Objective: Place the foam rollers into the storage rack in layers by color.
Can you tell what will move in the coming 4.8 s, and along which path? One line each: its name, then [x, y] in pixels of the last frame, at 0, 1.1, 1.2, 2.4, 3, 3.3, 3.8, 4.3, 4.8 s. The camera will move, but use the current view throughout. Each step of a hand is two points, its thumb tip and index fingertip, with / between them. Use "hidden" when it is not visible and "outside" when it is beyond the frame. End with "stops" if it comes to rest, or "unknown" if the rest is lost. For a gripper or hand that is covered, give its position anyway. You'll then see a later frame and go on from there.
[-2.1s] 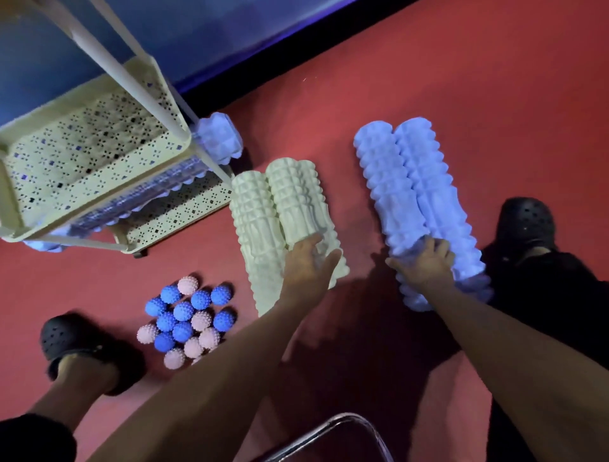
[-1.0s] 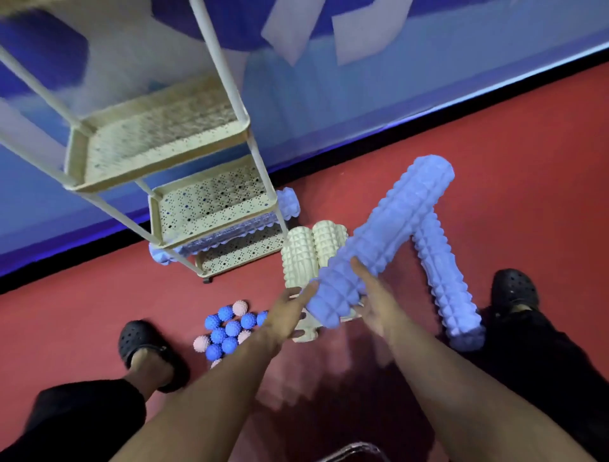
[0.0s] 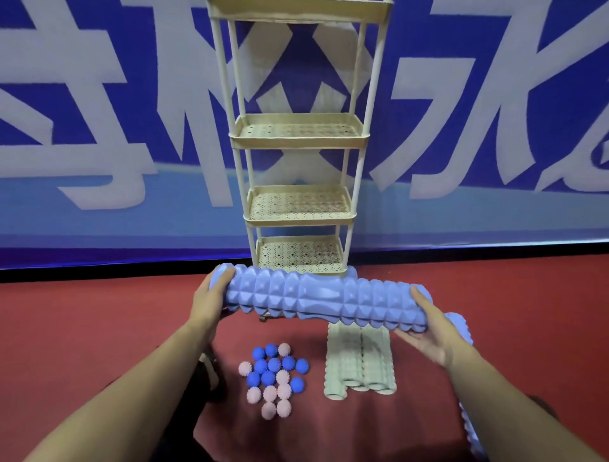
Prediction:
blue foam roller: [322, 297] [307, 260] [300, 255] [299, 242] stops
blue foam roller: [462, 343] [462, 343] [462, 343] [462, 343] [462, 343] [462, 343] [455, 367] [412, 309] [357, 275]
left hand: [233, 272]/[239, 272] [273, 258]/[264, 264] [279, 255]/[276, 263] [310, 243]/[312, 244] [350, 289]/[346, 280] [375, 327]/[368, 314] [386, 350]/[380, 340] [379, 326]/[366, 315] [320, 313]/[316, 289]
right hand: [412, 290]/[399, 310] [353, 265]/[349, 281] [346, 255]/[343, 271] [335, 269]/[336, 273] [365, 300]/[374, 288] [420, 351]/[435, 341] [438, 388]/[469, 395] [392, 307]/[395, 326] [342, 282]/[366, 280]

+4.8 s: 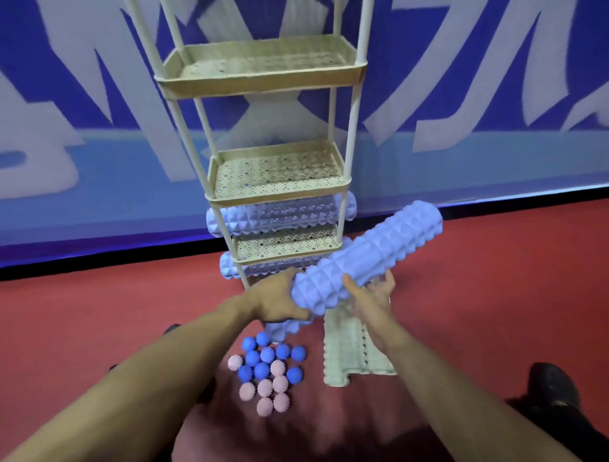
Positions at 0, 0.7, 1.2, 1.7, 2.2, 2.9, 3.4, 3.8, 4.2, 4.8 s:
blue foam roller: [357, 267] [295, 259] [336, 262] [303, 235] [268, 219] [238, 213] [266, 216] [281, 213] [283, 212] [279, 220]
left hand: [312, 318]/[305, 284] [204, 301]/[221, 238] [250, 272]/[239, 245] [260, 256]/[241, 247] [274, 208]/[277, 220] [251, 211]/[256, 213] [281, 212]/[279, 216] [285, 241]/[269, 236] [242, 228]/[198, 215] [226, 225]/[186, 208]
right hand: [338, 276]/[367, 266] [344, 290]/[340, 223] [358, 292]/[371, 248] [323, 262]/[337, 226] [288, 240]/[301, 208] [317, 226]/[330, 210] [320, 224]/[328, 212] [323, 234]/[329, 218] [327, 229]/[336, 222] [338, 204]/[341, 209]

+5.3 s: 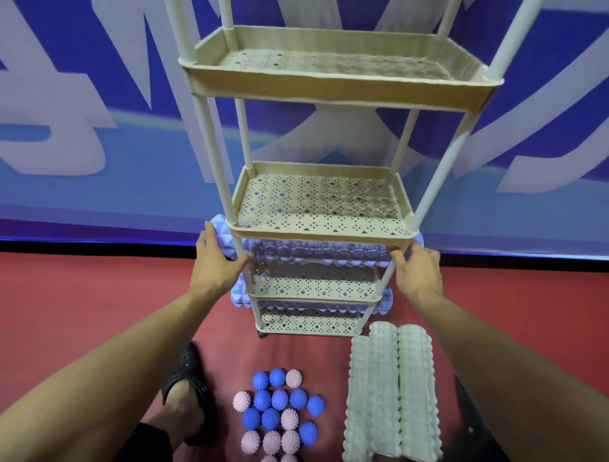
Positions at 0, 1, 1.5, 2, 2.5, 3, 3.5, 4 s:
white foam roller: [384, 389] [384, 389] [384, 389] [384, 389] [384, 380] [374, 390] [354, 382] [301, 340]
white foam roller: [416, 391] [416, 391] [416, 391] [416, 391] [417, 382] [410, 399] [426, 402] [462, 357]
left hand: [254, 252]/[209, 225] [248, 415]/[241, 359] [350, 424]/[329, 374] [390, 391]/[367, 369] [409, 393]/[374, 394] [403, 382]/[365, 396] [392, 385]/[342, 374] [314, 361]/[282, 343]
right hand: [395, 250]/[398, 256] [320, 382]/[329, 340] [392, 430]/[398, 391] [417, 401]/[426, 396] [403, 389]/[420, 398] [401, 385]/[406, 403] [415, 389]/[413, 405] [433, 364]/[461, 352]

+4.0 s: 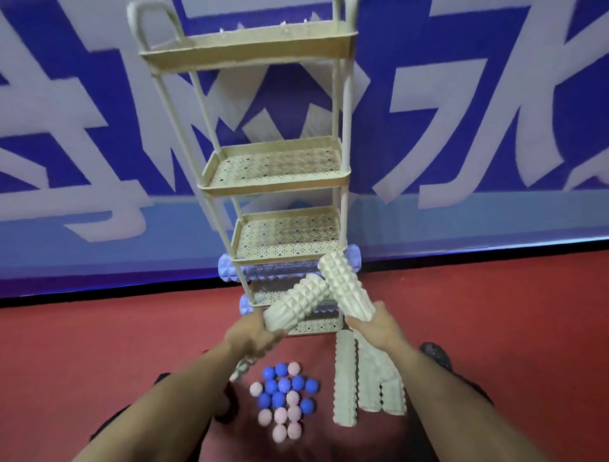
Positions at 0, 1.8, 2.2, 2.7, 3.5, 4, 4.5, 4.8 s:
white foam roller: [279, 321] [259, 273] [270, 272] [285, 270] [288, 235] [288, 241] stops
white foam roller: [363, 314] [283, 216] stops
left hand: [283, 328]/[267, 323] [257, 283]/[254, 257] [265, 285]/[257, 257] [281, 286]/[276, 251] [250, 269]/[245, 248] [250, 270]/[245, 252] [283, 318]/[276, 299] [312, 344]/[301, 336]
right hand: [345, 319]/[367, 313] [299, 223]/[307, 221] [272, 248]/[278, 237] [273, 283]/[280, 266] [272, 246]/[285, 224] [283, 239]/[288, 226] [307, 311]/[312, 296] [340, 355]/[348, 337]

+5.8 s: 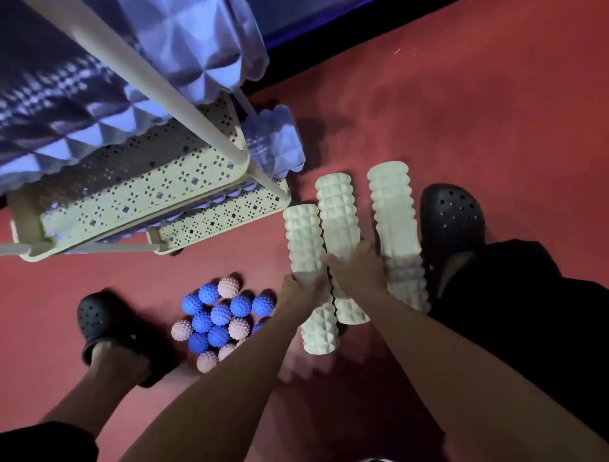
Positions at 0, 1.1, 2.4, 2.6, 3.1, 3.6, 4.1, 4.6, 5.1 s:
white foam roller: [311, 278] outside hidden hidden hidden hidden hidden hidden hidden
white foam roller: [343, 248] [356, 325] hidden hidden hidden hidden hidden hidden hidden
left hand: [329, 270]/[306, 280] outside/[72, 414] unknown
right hand: [324, 255]/[355, 253] [297, 376]/[390, 290] unknown

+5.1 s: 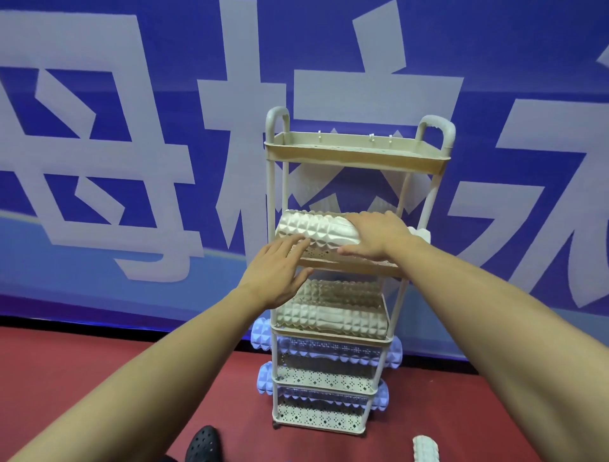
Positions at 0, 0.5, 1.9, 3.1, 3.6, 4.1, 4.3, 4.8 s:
white foam roller: [350, 234] [339, 239] hidden hidden [342, 249] [342, 249] [342, 249] hidden
white foam roller: [426, 451] [426, 451] [426, 451] outside [377, 417] [355, 346] [344, 307] [354, 261]
left hand: [310, 266]/[307, 237] [297, 277]/[296, 259] outside outside/[373, 454] [357, 455]/[341, 394] [331, 374]/[325, 314] [318, 334]/[317, 277] [324, 287]/[326, 239]
right hand: [335, 249]/[339, 217] [335, 247]/[338, 227] outside [398, 446]/outside [368, 405]/[365, 415] [353, 336]/[347, 353] [365, 304]/[379, 338] [346, 282]/[357, 240]

